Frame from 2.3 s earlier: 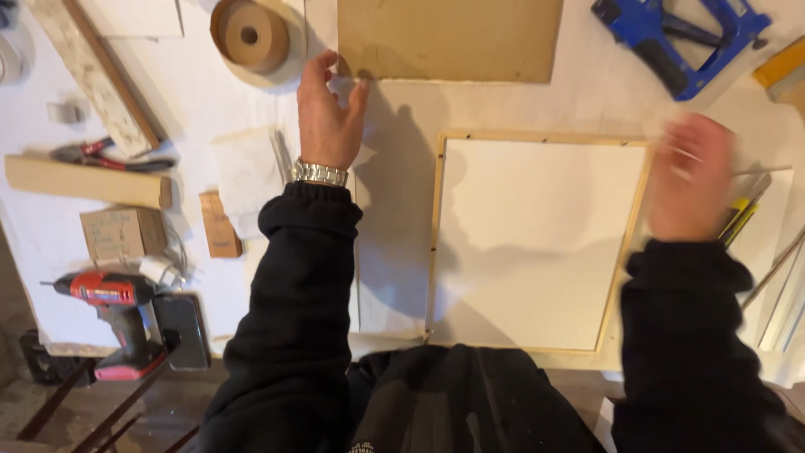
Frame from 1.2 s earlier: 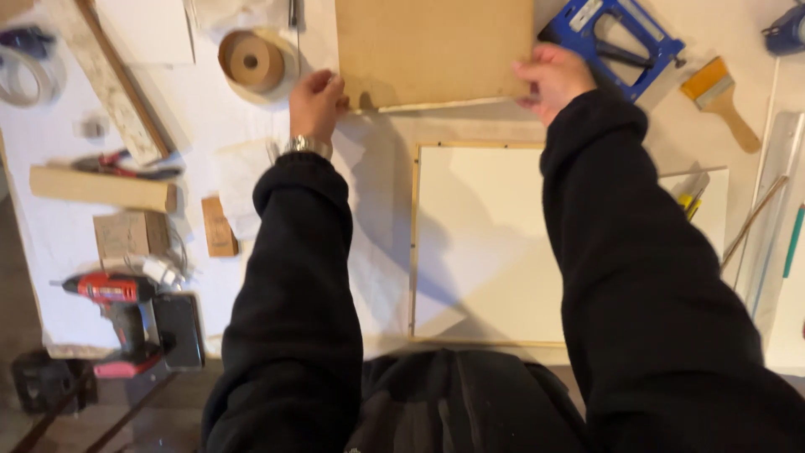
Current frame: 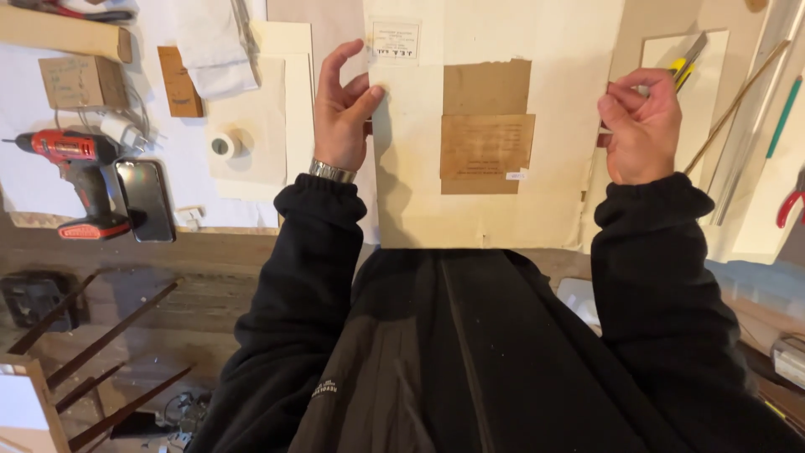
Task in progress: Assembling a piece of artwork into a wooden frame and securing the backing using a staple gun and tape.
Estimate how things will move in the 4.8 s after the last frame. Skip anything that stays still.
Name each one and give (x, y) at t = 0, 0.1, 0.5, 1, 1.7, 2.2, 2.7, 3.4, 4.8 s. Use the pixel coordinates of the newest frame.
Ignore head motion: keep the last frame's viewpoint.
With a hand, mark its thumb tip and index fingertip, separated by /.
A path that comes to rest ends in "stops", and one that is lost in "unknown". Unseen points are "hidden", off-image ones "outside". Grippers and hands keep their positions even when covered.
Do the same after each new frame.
backing board with brown paper labels: (491, 107) (491, 111) hidden hidden (487, 108) (477, 113) (469, 108) stops

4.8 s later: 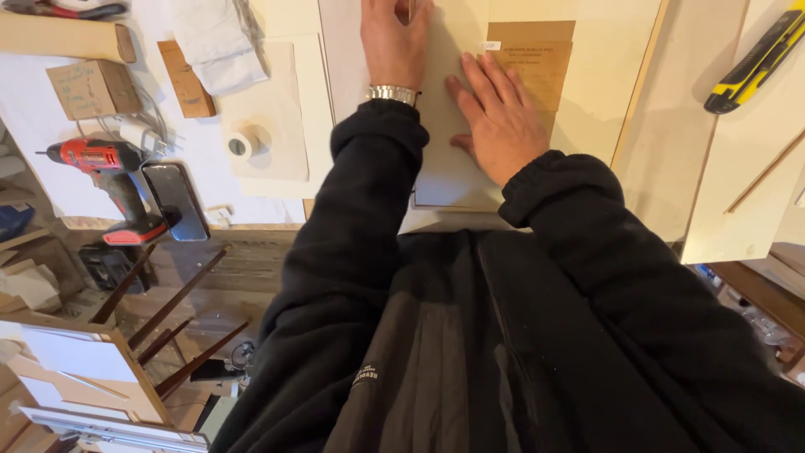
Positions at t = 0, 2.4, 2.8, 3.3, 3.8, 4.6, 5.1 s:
right hand: (454, 141)/(453, 78) (599, 24)/(608, 29) (618, 15)/(622, 24) unknown

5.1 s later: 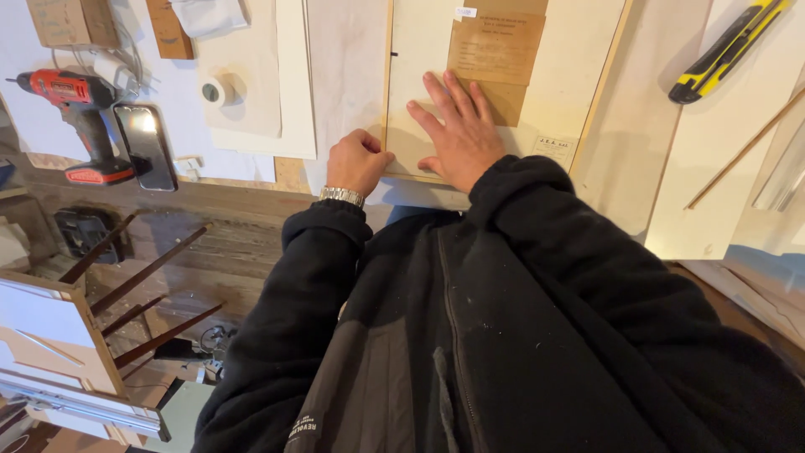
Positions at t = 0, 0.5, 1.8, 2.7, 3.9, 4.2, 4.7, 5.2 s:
backing board with brown paper labels: (497, 57) (487, 70) (492, 63) (491, 54) stops
light wooden picture frame: (497, 57) (487, 70) (493, 60) (492, 51) stops
left hand: (389, 156)/(376, 154) (415, 198)/(426, 200) (371, 160)/(356, 130) (370, 156)/(351, 128) (395, 161)/(382, 121) (394, 160)/(381, 122) (386, 137)/(368, 99) (392, 95)/(369, 64)
right hand: (420, 166)/(414, 101) outside (560, 187)/(589, 159) (622, 177)/(654, 134) (609, 188)/(616, 185) (615, 186)/(619, 191) (587, 333)/(588, 333) (774, 123)/outside

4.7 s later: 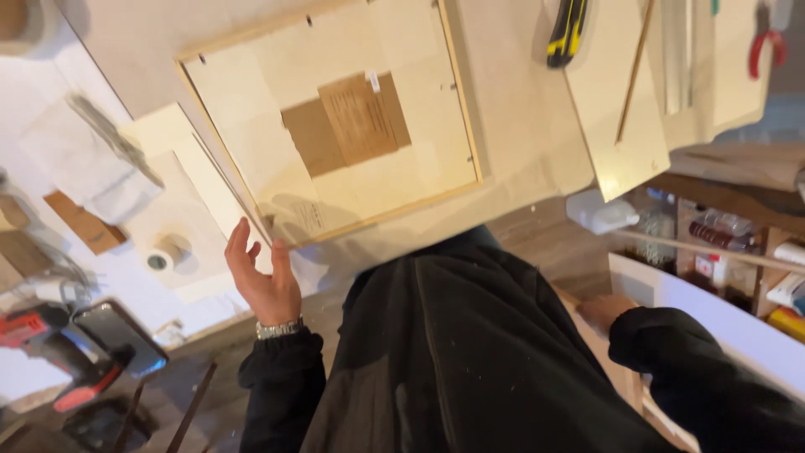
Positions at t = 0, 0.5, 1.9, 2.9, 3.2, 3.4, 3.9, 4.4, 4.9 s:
blue staple gun: hidden hidden hidden (545, 212) (519, 226) (524, 230) (536, 223) (414, 215) (271, 271)
worn wooden plank: hidden hidden outside outside outside outside (141, 202) (249, 194) (263, 200)
left hand: (279, 241)/(245, 221) (269, 204)/(240, 187) (306, 250)/(280, 242) (82, 274)/(74, 280) outside outside (156, 252)/(112, 254) (260, 263)/(214, 256) (265, 259)/(219, 254)
right hand: (582, 307)/(585, 306) (610, 65)/(633, 40) unknown

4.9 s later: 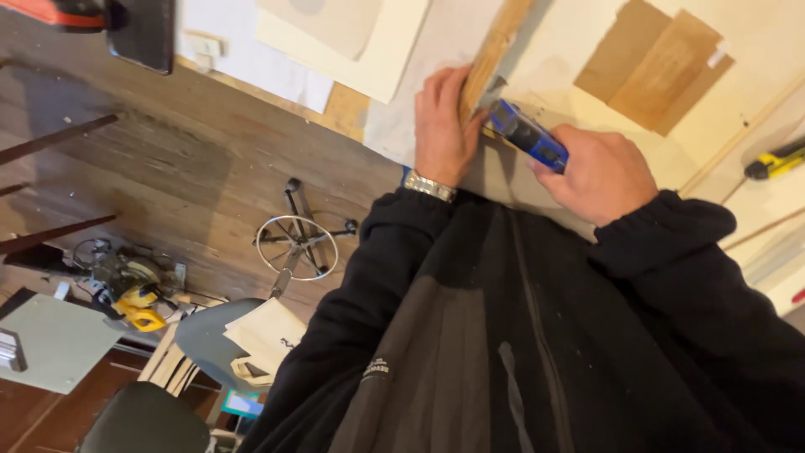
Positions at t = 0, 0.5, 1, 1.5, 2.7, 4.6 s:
blue staple gun: (531, 136) (528, 125) (526, 123) (523, 122) (642, 22) hidden
worn wooden plank: (497, 48) (503, 43) (505, 37) (503, 36) outside hidden
left hand: (484, 110)/(467, 60) (481, 114)/(469, 62) (478, 115)/(470, 63) (477, 115)/(469, 63) (547, 23)/outside unknown
right hand: (531, 162)/(552, 152) (529, 151)/(554, 146) (532, 150)/(554, 144) (532, 147)/(553, 141) (640, 52)/(662, 40) unknown

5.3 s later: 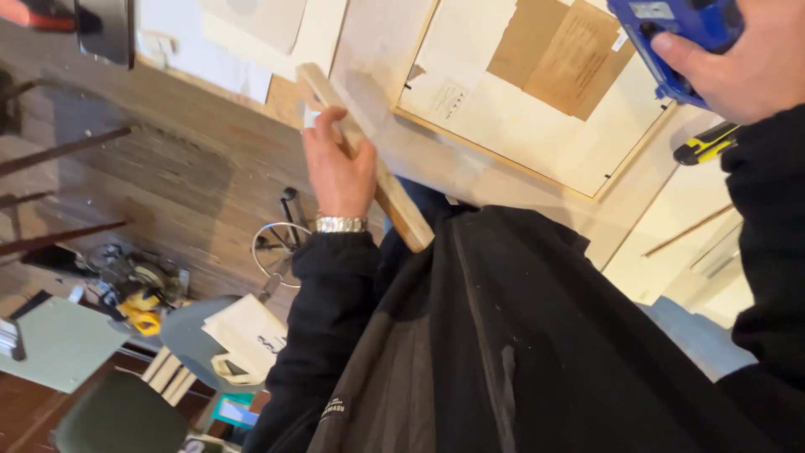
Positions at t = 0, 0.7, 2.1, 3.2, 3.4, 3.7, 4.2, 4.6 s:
blue staple gun: (677, 35) (558, 90) (459, 112) (539, 142) (532, 146) stops
worn wooden plank: (367, 160) (475, 173) (469, 170) (512, 179) stops
left hand: (364, 142)/(345, 108) (452, 181)/(433, 139) (415, 146)/(414, 118) (489, 160)/(493, 144) (487, 160)/(492, 146) stops
right hand: (666, 44)/(688, 12) (586, 95)/(576, 66) (484, 110)/(476, 93) (572, 143)/(562, 119) (566, 145)/(558, 119) (566, 144)/(551, 120) stops

